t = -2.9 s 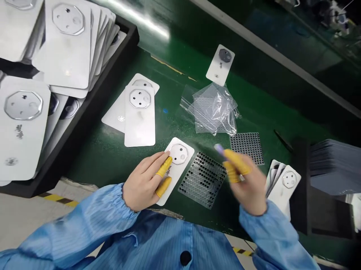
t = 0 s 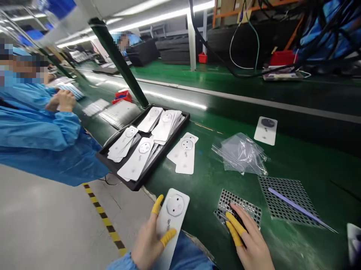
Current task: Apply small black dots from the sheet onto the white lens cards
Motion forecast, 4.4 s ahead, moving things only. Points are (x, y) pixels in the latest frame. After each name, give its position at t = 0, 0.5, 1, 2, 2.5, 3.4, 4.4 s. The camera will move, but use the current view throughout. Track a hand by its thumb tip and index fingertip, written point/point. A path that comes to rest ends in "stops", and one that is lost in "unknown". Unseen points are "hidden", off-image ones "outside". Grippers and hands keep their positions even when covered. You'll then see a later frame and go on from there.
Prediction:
clear sheet of black dots: (238, 214) (244, 215) (244, 205) (238, 192) stops
white lens card: (170, 227) (223, 215) (223, 215) (194, 228) (210, 232) (237, 224) (234, 231)
left hand: (171, 223)/(163, 195) (224, 210)/(224, 210) (228, 222)/(231, 214) (211, 207)/(214, 188) (226, 219)/(232, 191) (236, 237)/(241, 198) (242, 226)/(237, 201)
right hand: (240, 232)/(228, 225) (246, 236)/(241, 219) (238, 222)/(230, 214) (240, 197)/(236, 196) unknown

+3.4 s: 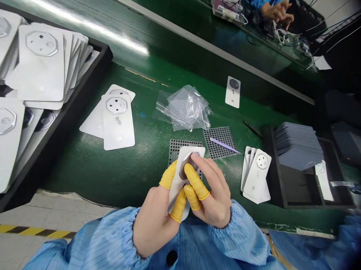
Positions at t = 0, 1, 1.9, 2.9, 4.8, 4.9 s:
white lens card: (185, 182) (183, 190) (183, 181) (176, 188) hidden (123, 116)
white lens card: (118, 121) (118, 121) (118, 121) (118, 121) (148, 179) (151, 179)
left hand: (184, 194)/(187, 158) (189, 185)/(184, 160) (181, 196)/(184, 159) (188, 174)/(189, 177) (149, 166)/(149, 147) (150, 167)/(152, 148)
right hand: (191, 190)/(183, 173) (204, 179)/(195, 162) (195, 186)/(184, 165) (196, 170)/(196, 156) unknown

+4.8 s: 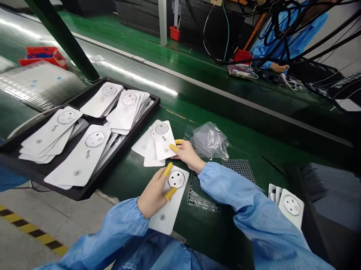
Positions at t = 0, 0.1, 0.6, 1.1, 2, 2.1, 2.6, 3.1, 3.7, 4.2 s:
purple tweezers: hidden hidden (241, 176) (247, 173) (195, 196) (195, 195) (193, 190) (192, 190) (220, 183) (238, 160)
clear sheet of black dots: (203, 194) (203, 194) (203, 194) (203, 194) (203, 194) (203, 194) (203, 194) (203, 194) (203, 194) (201, 186)
white lens card: (169, 200) (173, 201) (177, 191) (177, 183) (178, 168) (178, 168) (179, 171) (180, 174) (181, 178) (181, 183)
left hand: (174, 186)/(177, 168) (175, 187)/(178, 170) (175, 192)/(172, 192) (171, 196)/(176, 186) (173, 192)/(177, 182) (173, 192)/(177, 181) (172, 195)/(177, 186) (172, 196)/(177, 186) (173, 195)/(175, 191) (172, 195)/(180, 176)

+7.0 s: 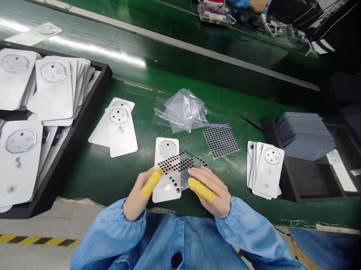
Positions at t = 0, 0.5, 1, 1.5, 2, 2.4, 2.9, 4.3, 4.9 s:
clear sheet of black dots: (182, 170) (178, 168) (175, 166) (177, 167) (177, 167) (177, 167) (177, 167) (179, 166) (177, 159)
white lens card: (167, 170) (167, 170) (167, 170) (136, 172) (171, 173) (173, 171) (174, 174) (131, 183) (164, 191)
left hand: (165, 171)/(171, 171) (175, 174)/(175, 170) (176, 173)/(181, 166) (142, 175)/(127, 149) (180, 189)/(166, 160) (179, 189)/(162, 158) (179, 188)/(165, 158) (134, 164)/(133, 159) (173, 174)/(174, 177)
right hand: (197, 185)/(191, 175) (179, 175)/(176, 171) (179, 169)/(173, 164) (184, 170)/(177, 163) (183, 181)/(176, 172) (182, 180)/(176, 167) (188, 182)/(178, 161) (187, 174)/(176, 167) (178, 177)/(169, 176)

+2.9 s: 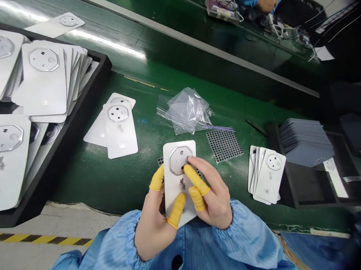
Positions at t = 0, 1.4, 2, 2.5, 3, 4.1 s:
clear sheet of black dots: (180, 170) (180, 168) (179, 162) (179, 160) stops
white lens card: (180, 182) (130, 188) (167, 198) hidden hidden (178, 205)
left hand: (183, 195)/(169, 163) (134, 168)/(133, 161) (176, 180)/(176, 182) (81, 173)/(94, 156) unknown
right hand: (194, 190)/(185, 169) (189, 178)/(178, 171) (181, 182)/(172, 182) unknown

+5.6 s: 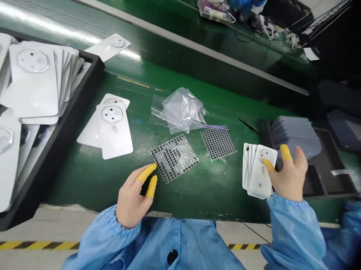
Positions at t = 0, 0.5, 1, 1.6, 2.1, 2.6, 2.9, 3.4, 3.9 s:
clear sheet of black dots: (174, 158) (171, 157) (168, 175) (172, 183) stops
white lens card: (108, 47) (108, 47) (108, 47) (108, 47) (122, 37) (130, 20) (192, 144) (188, 204) (182, 196)
left hand: (154, 178)/(156, 166) (152, 173)/(147, 161) (166, 173)/(155, 154) (139, 154)/(134, 138) (141, 62)/(133, 55) (149, 33)/(144, 34) (183, 152)/(179, 143) (189, 210)/(183, 179) (184, 205)/(184, 183)
right hand: (262, 158)/(277, 146) (177, 175)/(171, 166) (172, 175)/(163, 173) (175, 167)/(171, 163) (180, 168)/(175, 165) (189, 164)/(185, 159) (207, 158)/(209, 154) (196, 198)/(187, 186) (194, 201)/(185, 186)

